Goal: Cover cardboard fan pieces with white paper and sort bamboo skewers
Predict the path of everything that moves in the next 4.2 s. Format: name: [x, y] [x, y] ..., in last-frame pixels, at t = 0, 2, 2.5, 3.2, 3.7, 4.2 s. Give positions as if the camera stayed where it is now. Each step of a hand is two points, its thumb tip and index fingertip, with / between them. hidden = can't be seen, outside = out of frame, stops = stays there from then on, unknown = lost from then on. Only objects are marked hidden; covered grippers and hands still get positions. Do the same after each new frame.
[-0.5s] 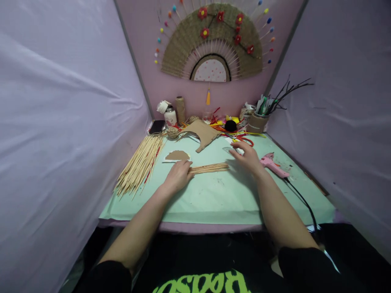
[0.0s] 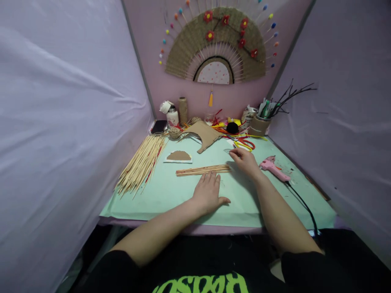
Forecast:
green and black handled shears: [265, 109] [265, 109] [262, 96] [256, 69] [203, 159] [195, 162]
left hand: [231, 200]/[219, 175] [223, 193]/[216, 177] [223, 193]/[217, 178] [218, 192]/[216, 176] [200, 154]/[203, 151] [192, 158]/[197, 156]

